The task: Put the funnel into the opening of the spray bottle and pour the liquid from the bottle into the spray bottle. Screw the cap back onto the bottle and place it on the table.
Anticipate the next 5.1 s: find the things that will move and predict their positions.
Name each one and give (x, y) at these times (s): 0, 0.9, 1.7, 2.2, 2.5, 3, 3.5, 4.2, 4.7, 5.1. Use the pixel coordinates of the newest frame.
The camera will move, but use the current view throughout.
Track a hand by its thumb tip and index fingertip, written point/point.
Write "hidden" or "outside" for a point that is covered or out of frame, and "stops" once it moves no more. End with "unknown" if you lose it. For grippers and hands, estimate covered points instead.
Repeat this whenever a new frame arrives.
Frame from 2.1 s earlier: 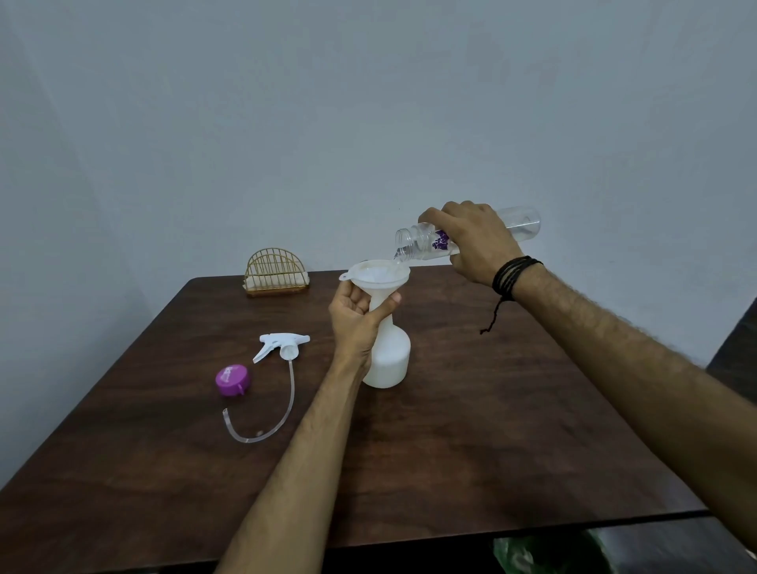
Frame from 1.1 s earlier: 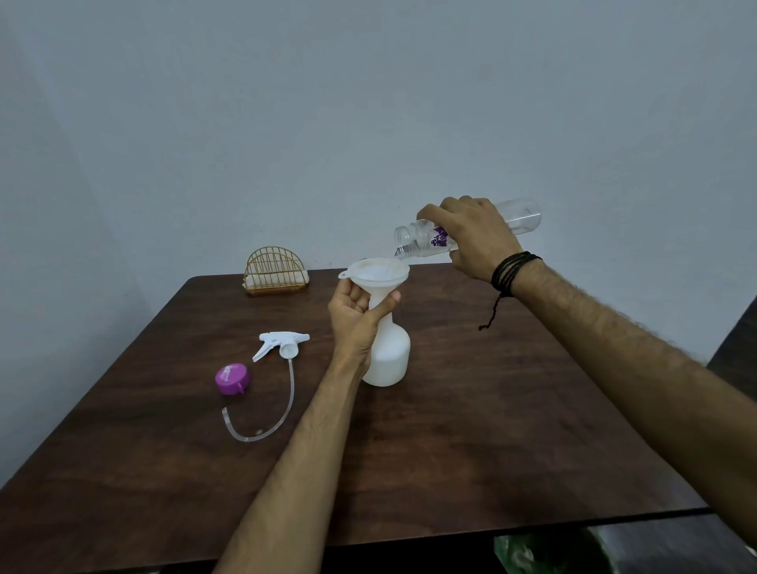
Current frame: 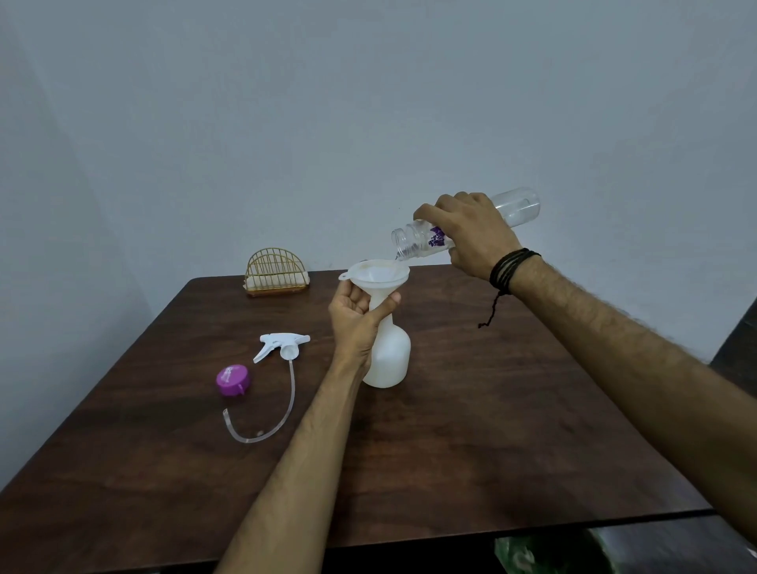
clear plastic bottle with lettering: (467, 224) (464, 216) (458, 210) (459, 286) (461, 309) (457, 315) (457, 317) (456, 323) stops
purple bottle cap: (233, 380) (233, 380) (233, 380) (233, 380) (233, 380) (254, 346) (276, 309) (472, 251) (482, 255) (483, 261)
left hand: (397, 300)/(369, 273) (397, 299)/(368, 270) (397, 298)/(369, 270) (398, 303)/(372, 274) (378, 321)/(350, 285) (262, 383)/(232, 365) (293, 312)/(269, 293) (481, 262)/(456, 242) (492, 265)/(448, 258) (487, 290)/(487, 241)
right hand: (463, 239)/(428, 219) (465, 231)/(424, 218) (457, 213)/(417, 213) (430, 287)/(449, 254) (429, 309)/(456, 278) (426, 318)/(452, 284) stops

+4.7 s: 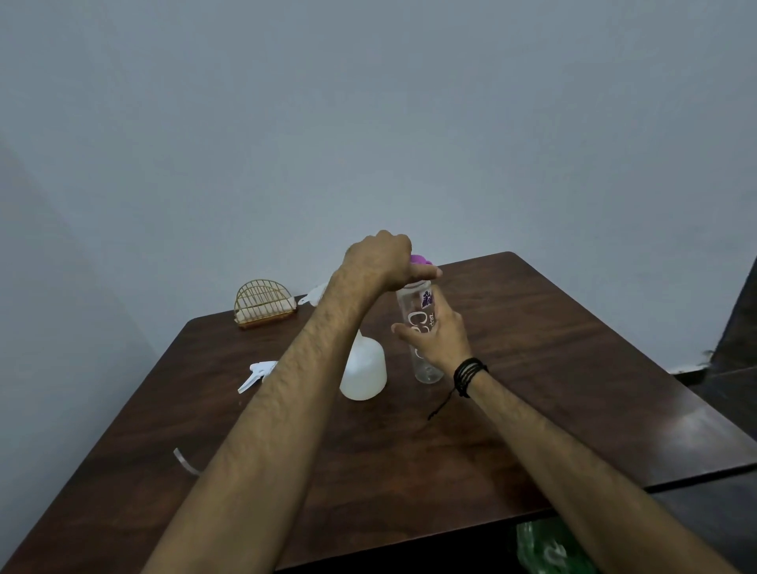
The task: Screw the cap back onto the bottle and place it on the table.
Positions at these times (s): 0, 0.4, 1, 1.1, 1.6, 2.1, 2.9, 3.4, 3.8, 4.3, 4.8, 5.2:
clear plastic bottle with lettering: (421, 328) (422, 327) (422, 328) (422, 327) (422, 327) (424, 327) (426, 327) (419, 345) (325, 334) (178, 342) (185, 378) (183, 382)
purple bottle cap: (418, 263) (417, 269) (415, 273) (416, 274) (417, 274) (420, 270) (425, 269) (410, 283) (310, 254) (162, 272) (172, 316) (166, 325)
left hand: (440, 269)/(400, 268) (434, 293)/(434, 246) (454, 263)/(421, 237) (450, 268)/(406, 261) (448, 266)/(407, 270) (439, 279)/(418, 264) (440, 281)/(419, 267) (440, 343)/(419, 322) (357, 317)/(337, 305) (217, 317)/(191, 313) (217, 353)/(189, 350) (217, 355)/(163, 347)
right hand: (394, 327)/(416, 292) (395, 326)/(419, 290) (393, 325)/(419, 289) (395, 325)/(420, 286) (394, 325)/(420, 288) (395, 325)/(420, 286) (395, 327)/(419, 287) (400, 371)/(406, 336) (401, 341)/(393, 356) (379, 348)/(388, 345) (363, 356)/(388, 331) (349, 363)/(379, 324)

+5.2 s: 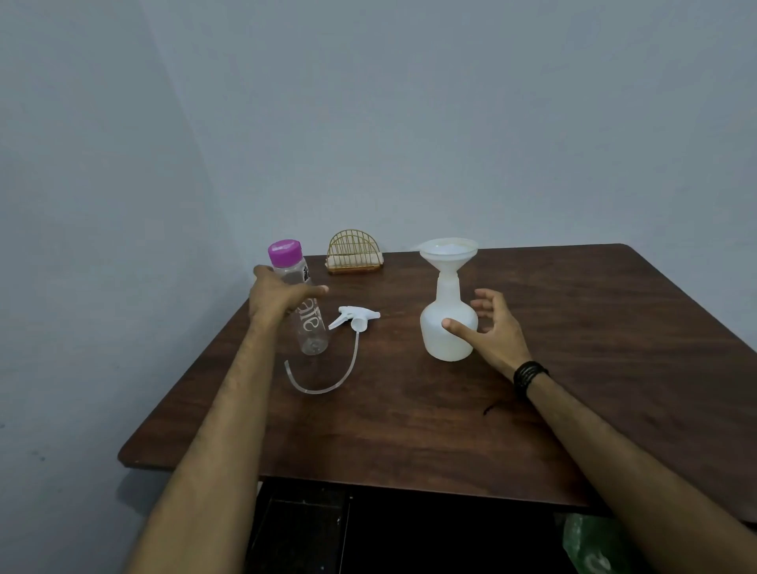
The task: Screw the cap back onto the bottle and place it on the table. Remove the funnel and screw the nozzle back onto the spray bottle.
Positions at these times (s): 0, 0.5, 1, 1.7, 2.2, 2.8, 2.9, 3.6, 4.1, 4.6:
white plastic funnel: (448, 253) (451, 252) (500, 201) (535, 343) stops
white spray nozzle with tube: (356, 316) (356, 316) (356, 316) (368, 314) (383, 230) (386, 81) (382, 85) (389, 118) (438, 208) (442, 248)
left hand: (324, 289)/(277, 273) (386, 242)/(364, 229) (418, 311)/(393, 295) (376, 320)/(360, 312) (388, 233)/(394, 242) (398, 99)/(398, 103) (396, 103)/(394, 108) (397, 135)/(394, 138) (444, 228)/(434, 221) (459, 269)/(441, 259)
right hand: (445, 322)/(477, 290) (440, 271)/(458, 255) (487, 223)/(488, 214) (519, 329)/(539, 308) (456, 298)/(470, 265) (468, 229)/(462, 220) (482, 218)/(477, 208) (447, 258)/(438, 249) (440, 276)/(440, 262) (434, 295)/(438, 284)

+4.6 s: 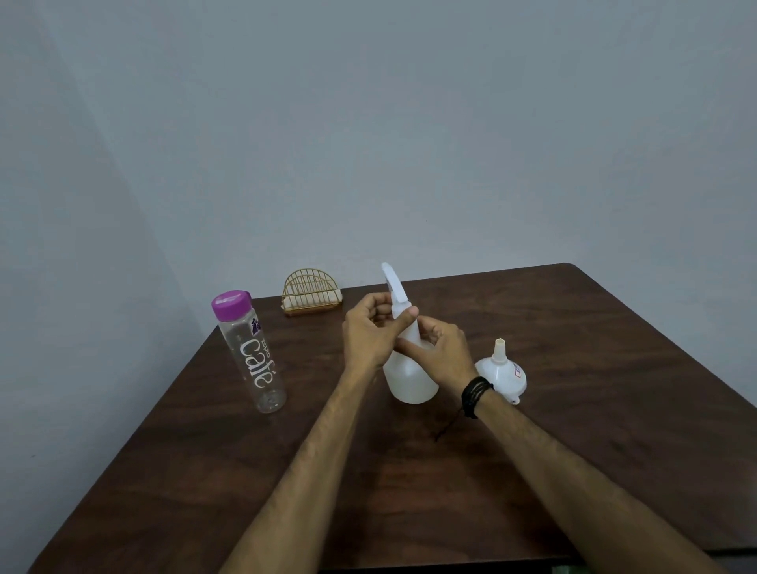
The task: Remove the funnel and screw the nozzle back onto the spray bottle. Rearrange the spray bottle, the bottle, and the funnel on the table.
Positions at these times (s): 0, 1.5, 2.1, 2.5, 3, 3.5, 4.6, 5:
clear plastic bottle with lettering: (253, 359) (253, 359) (253, 359) (253, 359) (253, 359) (253, 359) (448, 387) (501, 320)
purple bottle cap: (232, 305) (232, 305) (232, 305) (232, 305) (232, 305) (232, 305) (437, 312) (496, 264)
white plastic funnel: (502, 374) (502, 374) (502, 374) (502, 374) (502, 374) (502, 374) (548, 371) (561, 338)
white spray nozzle with tube: (396, 290) (412, 292) (413, 295) (411, 293) (407, 289) (396, 293) stops
white translucent spray bottle: (409, 369) (410, 367) (410, 368) (407, 365) (405, 352) (397, 353) stops
left hand: (415, 309)/(397, 299) (408, 316)/(402, 305) (412, 318)/(406, 310) (413, 330)/(405, 314) (408, 345)/(389, 328) (300, 351)/(251, 358) (465, 407)/(436, 379) (513, 349)/(484, 324)
right hand: (393, 338)/(396, 325) (395, 344)/(395, 334) (396, 348)/(401, 329) (393, 351)/(403, 331) (388, 375)/(422, 338) (425, 352)/(444, 338) (533, 374)/(553, 341) (548, 345)/(562, 323)

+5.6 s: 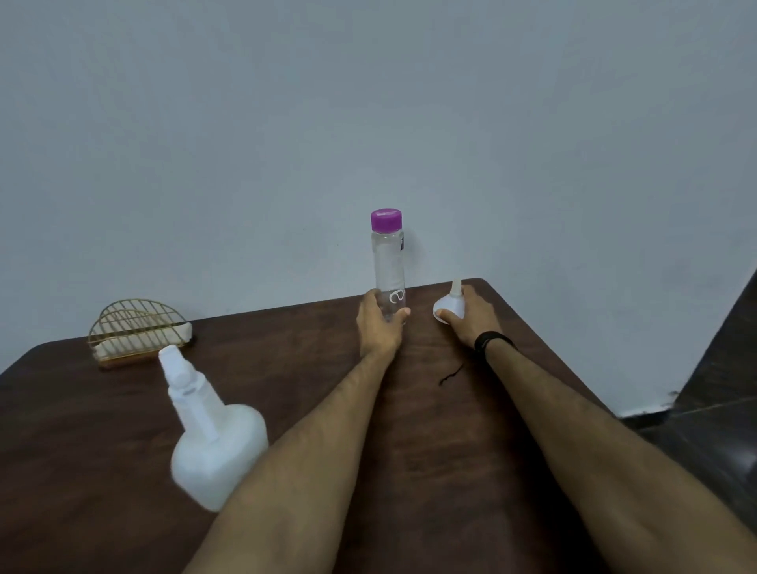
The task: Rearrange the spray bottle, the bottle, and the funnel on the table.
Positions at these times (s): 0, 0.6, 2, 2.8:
white spray nozzle with tube: (181, 373) (181, 373) (270, 287) (295, 291)
white translucent spray bottle: (218, 449) (218, 449) (292, 357) (326, 371)
left hand: (407, 312)/(383, 295) (408, 342)/(362, 312) (305, 381)/(280, 344) (331, 403)/(318, 349)
right hand: (439, 311)/(456, 296) (444, 295)/(479, 283) (296, 375)/(318, 333) (314, 332)/(321, 306)

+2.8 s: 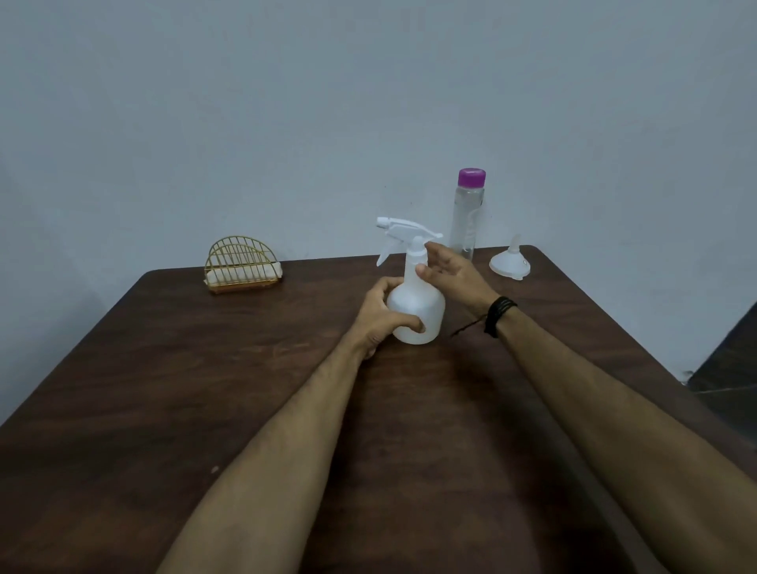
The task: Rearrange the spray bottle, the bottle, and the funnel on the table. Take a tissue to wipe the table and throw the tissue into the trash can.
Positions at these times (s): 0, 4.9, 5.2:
white spray nozzle with tube: (408, 233) (400, 193) (400, 193)
white translucent spray bottle: (415, 305) (402, 252) (402, 252)
left hand: (423, 329)/(406, 287) (394, 260)/(369, 249) (299, 296)/(293, 293)
right hand: (414, 270)/(414, 251) (413, 275)/(422, 251) (345, 286)/(346, 285)

